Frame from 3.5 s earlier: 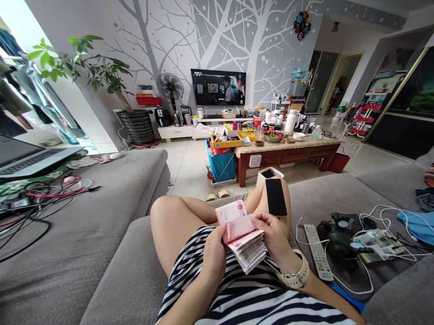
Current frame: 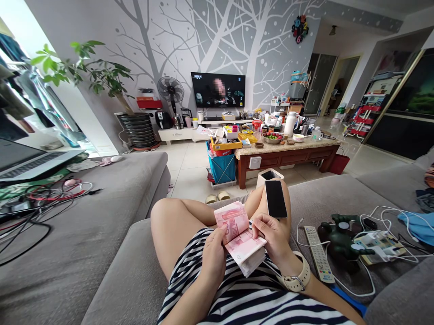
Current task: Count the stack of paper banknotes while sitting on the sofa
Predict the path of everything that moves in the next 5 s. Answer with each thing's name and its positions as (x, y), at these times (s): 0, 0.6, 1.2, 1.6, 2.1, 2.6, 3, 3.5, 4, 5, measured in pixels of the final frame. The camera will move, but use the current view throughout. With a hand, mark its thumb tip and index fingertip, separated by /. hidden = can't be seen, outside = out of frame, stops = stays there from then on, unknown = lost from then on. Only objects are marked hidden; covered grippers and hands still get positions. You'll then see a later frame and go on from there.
left hand: (229, 224)/(233, 225) (232, 227)/(235, 232) (227, 227)/(232, 234) (228, 226)/(234, 228) unknown
right hand: (253, 220)/(256, 231) (252, 219)/(255, 226) (252, 220)/(253, 225) (254, 219)/(255, 227) (253, 220)/(256, 223) (252, 219)/(255, 228) (252, 219)/(255, 226) stops

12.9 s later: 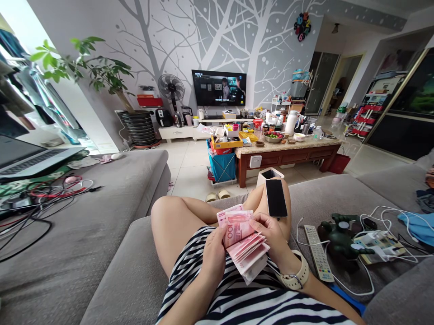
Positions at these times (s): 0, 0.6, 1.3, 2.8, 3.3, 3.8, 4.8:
stack of paper banknotes: (243, 242) (243, 242) (242, 241) (242, 245) (244, 255) (229, 235) (244, 227)
right hand: (249, 222)/(252, 228) (250, 222)/(251, 228) (252, 220)/(252, 227) (248, 224)/(251, 230) (253, 223)/(248, 230) (253, 252)/(236, 219) (250, 219)/(243, 219)

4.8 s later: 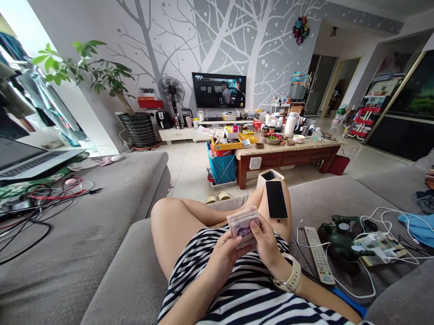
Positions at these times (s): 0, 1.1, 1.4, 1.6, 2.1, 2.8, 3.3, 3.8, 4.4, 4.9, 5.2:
stack of paper banknotes: (244, 228) (254, 247) (255, 247) (253, 245) (254, 245) (227, 221) (225, 222) (229, 225) (218, 234) stops
left hand: (243, 236)/(248, 228) (247, 243)/(248, 241) (249, 242)/(252, 241) (247, 239)/(250, 234) (247, 241)/(244, 242) (224, 221)/(232, 219) (222, 222)/(230, 217) (224, 220)/(232, 219) (218, 229)/(226, 211) (221, 232)/(231, 213) (221, 233)/(232, 214)
right hand: (251, 221)/(244, 220) (257, 235)/(234, 229) (259, 234)/(235, 229) (264, 244)/(237, 232) (260, 239)/(236, 233) (242, 233)/(239, 213) (228, 250)/(235, 213) (242, 226)/(238, 231) (231, 262)/(232, 243) (230, 265)/(230, 255) (230, 266)/(230, 255)

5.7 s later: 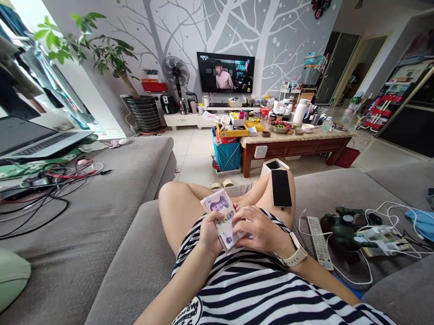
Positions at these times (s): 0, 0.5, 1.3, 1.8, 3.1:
stack of paper banknotes: (223, 219) (222, 219) (236, 232) (238, 232) (235, 228)
left hand: (226, 216)/(237, 199) (226, 216)/(236, 199) (240, 227)/(246, 217) (240, 226)/(248, 213) (241, 227)/(243, 220)
right hand: (233, 244)/(233, 237) (233, 242)/(233, 235) (233, 211)/(226, 196) (236, 213)/(235, 205) (227, 211)/(225, 184)

